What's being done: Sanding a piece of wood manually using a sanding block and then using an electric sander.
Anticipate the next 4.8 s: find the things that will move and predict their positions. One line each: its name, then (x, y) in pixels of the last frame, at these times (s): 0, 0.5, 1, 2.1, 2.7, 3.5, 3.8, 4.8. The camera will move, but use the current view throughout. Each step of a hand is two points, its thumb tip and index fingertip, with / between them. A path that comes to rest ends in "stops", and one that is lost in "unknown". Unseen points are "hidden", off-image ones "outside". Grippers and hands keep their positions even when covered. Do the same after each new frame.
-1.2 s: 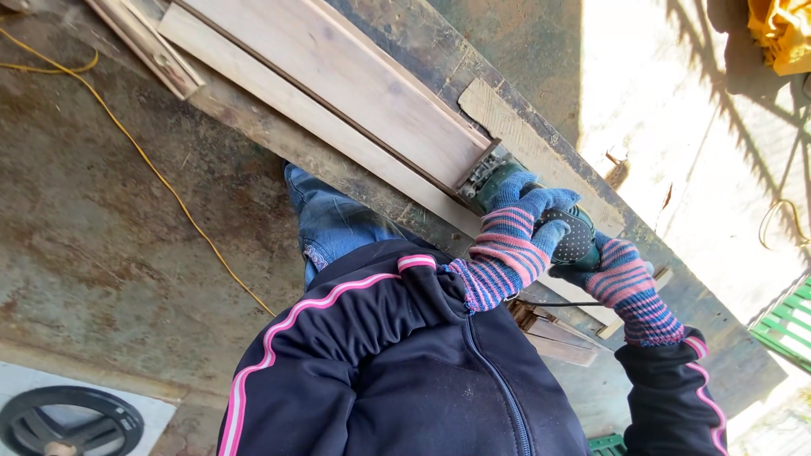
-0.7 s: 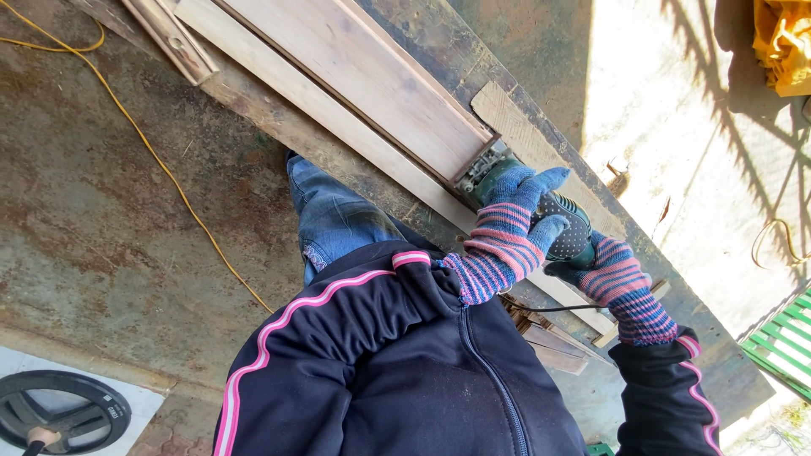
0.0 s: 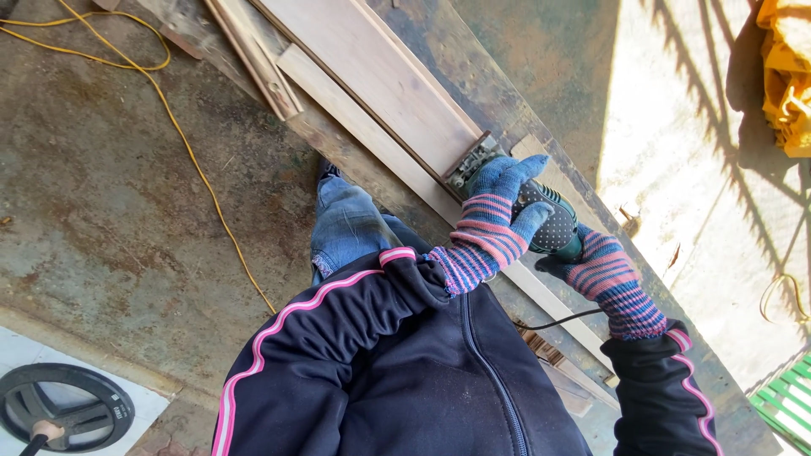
green electric sander: (522, 203) (457, 156) (354, 71) (351, 19) (555, 234) (524, 210) (482, 172) (326, 25)
left hand: (543, 210)/(540, 156) (469, 153)/(459, 97) (344, 45)/outside outside (580, 240)/(591, 200) (544, 217)/(552, 171) (495, 172)/(501, 125) outside
right hand: (539, 267)/(552, 242) (480, 226)/(496, 200) (387, 153)/(402, 122) (384, 116)/(399, 65) (563, 296)/(570, 272) (538, 272)/(554, 250) (493, 239)/(510, 211) (353, 100)/(376, 77)

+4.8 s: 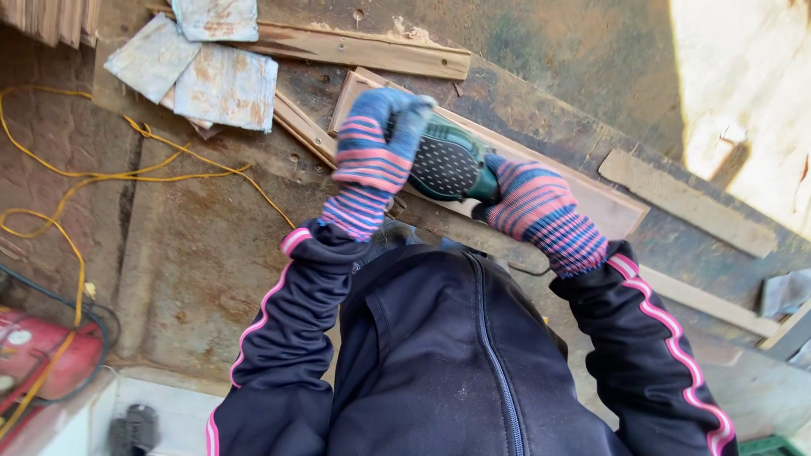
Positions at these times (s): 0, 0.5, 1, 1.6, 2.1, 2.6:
green electric sander: (437, 155) (424, 142) (402, 161) (648, 273) (687, 277) (680, 273)
left hand: (424, 117)/(425, 105) (388, 85)/(388, 80) (312, 100)/(308, 94) (681, 278)/(683, 254) (729, 295)/(738, 262) (732, 297)/(731, 259)
right hand: (478, 214)/(490, 182) (476, 200)/(476, 178) (470, 223)/(469, 203) (647, 323)/(651, 297) (701, 327)/(709, 298) (702, 324)/(718, 308)

